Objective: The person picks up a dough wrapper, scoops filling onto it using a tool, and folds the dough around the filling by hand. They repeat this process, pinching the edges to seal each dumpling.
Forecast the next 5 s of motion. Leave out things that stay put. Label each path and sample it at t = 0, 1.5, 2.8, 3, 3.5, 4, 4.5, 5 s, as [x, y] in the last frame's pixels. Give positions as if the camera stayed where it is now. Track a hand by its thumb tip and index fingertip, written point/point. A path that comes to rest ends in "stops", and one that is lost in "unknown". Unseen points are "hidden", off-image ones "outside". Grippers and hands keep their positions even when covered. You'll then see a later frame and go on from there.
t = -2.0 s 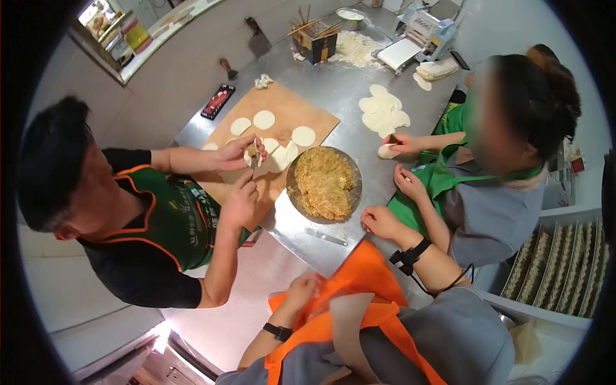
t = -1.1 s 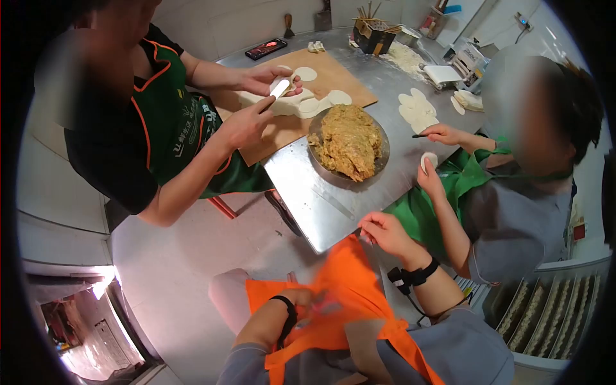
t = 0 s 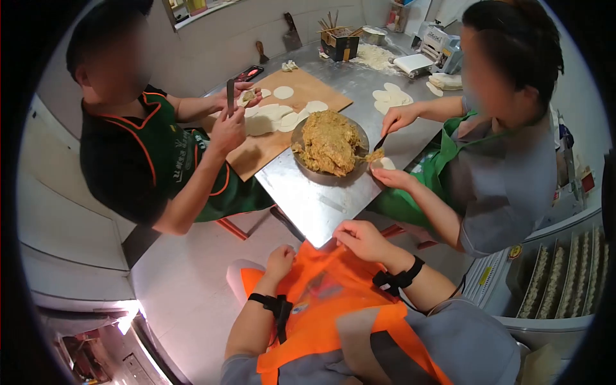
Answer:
flat metal filling spatula: [331, 203] [331, 203] [331, 203] [331, 203] [331, 203] [328, 200] [325, 197] [321, 193]
bunch of round dough wrappers: [391, 103] [391, 103] [391, 110] [393, 110] [382, 158] [315, 222] stops
left hand: [290, 253]/[292, 254] [318, 232]/[322, 213] [319, 230]/[325, 210] [320, 231]/[324, 211] [320, 227]/[322, 213] [294, 212]/[313, 210] [311, 223]/[311, 216] [307, 224]/[306, 213]
right hand: [338, 235]/[337, 238] [385, 145]/[383, 138] [393, 108]/[397, 111] [393, 108]/[396, 110] [387, 152]/[391, 151] [323, 227]/[325, 220] [336, 202]/[339, 200] [340, 202]/[340, 198]

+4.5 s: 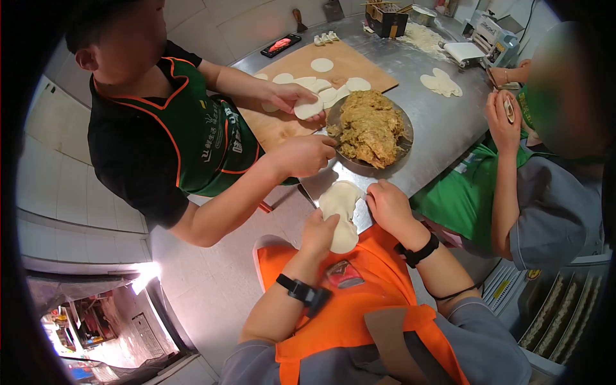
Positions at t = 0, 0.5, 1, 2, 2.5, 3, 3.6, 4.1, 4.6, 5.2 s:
flat metal filling spatula: [357, 187] [354, 183] [391, 198] [381, 172] [395, 176] [379, 176] [406, 160] [393, 167] [381, 167] [370, 198]
bunch of round dough wrappers: [340, 214] [341, 211] [345, 196] [340, 190] stops
round dough wrapper / dumpling: hidden hidden hidden [368, 201] [368, 204] [356, 206] [366, 194] [370, 182] [365, 177] [351, 190]
left hand: [339, 216]/[340, 207] [334, 216]/[335, 203] [331, 208]/[321, 197] [330, 206]/[326, 203] [354, 197]/[359, 198] [356, 204]/[361, 202] [359, 181]/[371, 181] [360, 168]/[373, 170] [351, 160]/[364, 163] [338, 180]/[353, 177]
right hand: [370, 197]/[373, 195] [374, 196]/[374, 191] [400, 212]/[404, 210] [376, 194]/[376, 197] [386, 199]/[383, 193] [392, 194]/[386, 193] [415, 164]/[413, 171] [415, 180]/[410, 172] [404, 177]/[398, 169] [390, 211]/[384, 203]

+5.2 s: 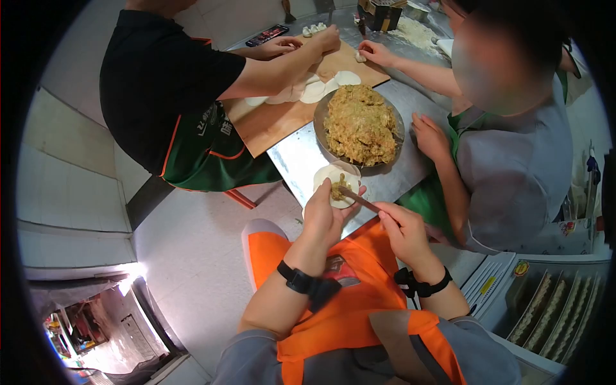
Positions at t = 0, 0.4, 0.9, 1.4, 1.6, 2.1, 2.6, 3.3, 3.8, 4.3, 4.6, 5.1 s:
flat metal filling spatula: [360, 199] [353, 197] [350, 215] [367, 210] [396, 205] [383, 226] [366, 264] [387, 230] [379, 222] [388, 200] [391, 204] [365, 197]
round dough wrapper / dumpling: [340, 191] [335, 201] [318, 205] [351, 228] [352, 235] [356, 250] [361, 293] [356, 254] [354, 250] [341, 98] [315, 56] [315, 56]
left hand: [326, 180]/[342, 176] [317, 191]/[336, 183] [305, 196]/[323, 189] [346, 227]/[360, 224] [359, 242]/[358, 230] [356, 249]/[369, 232] [359, 281]/[375, 284] [361, 260]/[363, 236] [346, 252]/[347, 249] [330, 127]/[344, 125] [316, 201]/[311, 189] [334, 215]/[331, 211]
right hand: [382, 214]/[376, 205] [380, 218]/[374, 207] [373, 235]/[369, 228] [368, 227]/[369, 220] [370, 229]/[370, 223] [369, 245]/[373, 243] [363, 281]/[355, 265] [369, 248]/[364, 246] [364, 242]/[363, 243] [380, 225]/[373, 224] [386, 225]/[381, 226] [360, 215]/[359, 213]

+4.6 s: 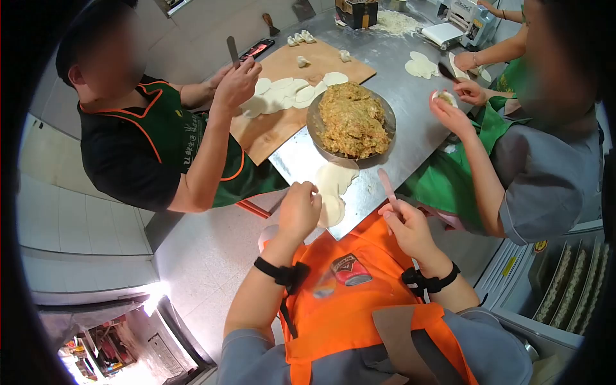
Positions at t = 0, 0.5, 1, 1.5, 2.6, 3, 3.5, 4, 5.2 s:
flat metal filling spatula: [388, 191] [364, 188] [372, 173] [380, 158] [357, 196] [356, 212] [398, 187] hidden [405, 207]
round dough wrapper / dumpling: hidden [340, 206] [362, 200] [363, 170] [344, 177] [354, 195] [355, 223] [370, 239] [370, 230]
left hand: [317, 198]/[311, 188] [334, 209]/[331, 205] [363, 194]/[370, 194] [348, 156]/[361, 154] [331, 171]/[347, 164] [335, 191]/[351, 183] [367, 231]/[361, 217] [359, 233]/[372, 220] [355, 238]/[351, 237]
right hand: [385, 212]/[382, 214] [361, 206]/[359, 205] [398, 175]/[393, 170] [397, 166]/[387, 157] [380, 207]/[374, 208] [371, 211]/[370, 204] [373, 214]/[373, 210] [371, 229]/[379, 231] [378, 223]/[374, 226]

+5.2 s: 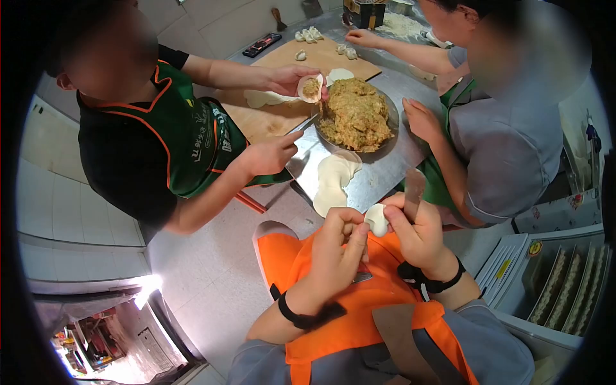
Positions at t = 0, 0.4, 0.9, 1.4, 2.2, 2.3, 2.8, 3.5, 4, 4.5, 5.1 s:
flat metal filling spatula: [413, 194] [380, 196] [407, 176] [374, 182] [363, 159] [365, 158] [378, 157] [383, 156] [384, 157] [360, 150] [367, 156]
bunch of round dough wrappers: [334, 183] [334, 183] [334, 183] [334, 183] [339, 177] [337, 173] [337, 173] [334, 169] [336, 175] stops
round dough wrapper / dumpling: [375, 219] [370, 226] [315, 45] stops
round dough wrapper / dumpling: hidden hidden hidden hidden [347, 187] [354, 181] [363, 180] [375, 176] [365, 192] [349, 164] [354, 164]
left hand: [363, 224]/[359, 223] [367, 219]/[374, 224] [330, 167]/[326, 163] [328, 198]/[319, 189] [332, 184]/[326, 179] [338, 186]/[332, 183] [344, 185]/[346, 188] [346, 182]/[343, 180] [362, 190]/[371, 189] [335, 145]/[350, 149] [339, 147]/[353, 152]
right hand: [387, 209]/[383, 212] [376, 214]/[373, 217] [399, 196]/[394, 201] [376, 198]/[377, 203] [357, 182]/[352, 178] [358, 179]/[354, 175] [367, 176]/[363, 173] [376, 175]/[373, 170] [374, 180]/[374, 182] [377, 160]/[367, 150] [385, 168]/[379, 159]

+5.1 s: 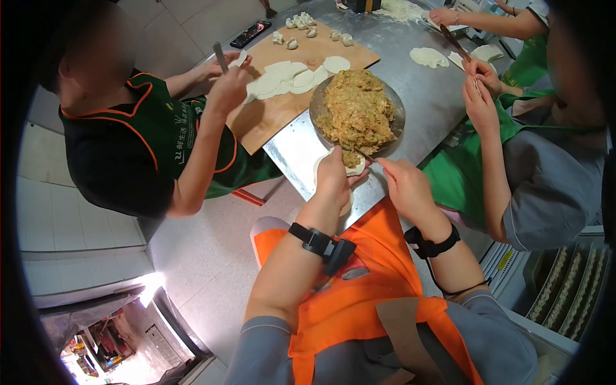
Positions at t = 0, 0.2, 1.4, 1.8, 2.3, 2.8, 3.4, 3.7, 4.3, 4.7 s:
flat metal filling spatula: [367, 158] [353, 171] [375, 190] [408, 191] [396, 220] [382, 251] [395, 194] [375, 202] [385, 176] [386, 150]
round dough wrapper / dumpling: [353, 165] [345, 168] [359, 208] [357, 223] [373, 239] [374, 279] [369, 229] [362, 232] [305, 109] [274, 52]
left hand: [336, 146]/[352, 150] [329, 155]/[347, 154] [350, 204]/[371, 201] [378, 237]/[371, 216] [368, 235]/[387, 230] [373, 269]/[382, 265] [358, 238]/[354, 233] [354, 231]/[365, 232] [336, 197]/[327, 186] [340, 206]/[340, 199]
right hand: [387, 171]/[380, 160] [377, 191]/[369, 177] [379, 205]/[379, 199] [383, 221]/[381, 214] [380, 234]/[389, 234] [377, 263]/[370, 243] [379, 227]/[375, 227] [371, 226]/[369, 225] [396, 197]/[389, 198] [408, 165]/[401, 153]

